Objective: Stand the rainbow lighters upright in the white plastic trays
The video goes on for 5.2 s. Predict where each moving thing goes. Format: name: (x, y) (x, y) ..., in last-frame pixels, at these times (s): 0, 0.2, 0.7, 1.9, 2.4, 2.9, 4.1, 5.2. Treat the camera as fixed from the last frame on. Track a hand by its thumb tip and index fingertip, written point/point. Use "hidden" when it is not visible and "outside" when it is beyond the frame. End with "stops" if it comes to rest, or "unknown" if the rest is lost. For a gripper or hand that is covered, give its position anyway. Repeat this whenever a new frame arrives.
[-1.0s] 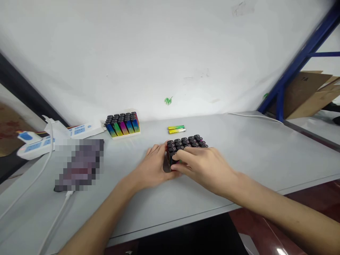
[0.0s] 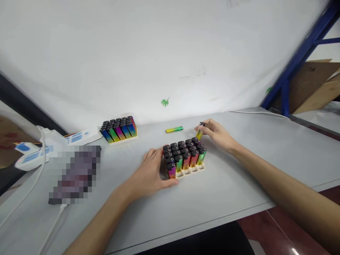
yellow-gold lighter: (200, 132) (210, 127) (210, 130) (208, 130) (204, 123) (184, 170) (182, 165) (179, 166)
left hand: (179, 181)/(173, 155) (177, 179)/(173, 156) (177, 178)/(171, 157) (177, 180)/(171, 156) (177, 179)/(173, 151) (179, 182)/(173, 149) (183, 175)/(165, 138) (183, 174)/(165, 141)
right hand: (199, 127)/(201, 129) (207, 121)/(209, 124) (209, 122)/(212, 134) (207, 121)/(202, 130) (216, 120)/(216, 119) (190, 169)/(189, 163) (188, 167)/(186, 162) (180, 133)/(180, 128)

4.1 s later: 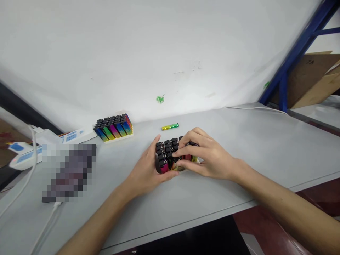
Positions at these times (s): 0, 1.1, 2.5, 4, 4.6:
green and yellow lighter: (170, 127) (173, 126) (201, 128) (191, 131) (172, 152)
left hand: (176, 172)/(159, 136) (176, 172)/(159, 138) (174, 175)/(162, 140) (168, 164)/(154, 137) (168, 163)/(150, 134)
right hand: (179, 165)/(177, 159) (176, 130)/(176, 125) (200, 120)/(205, 133) (196, 123)/(199, 117) (174, 155)/(175, 150)

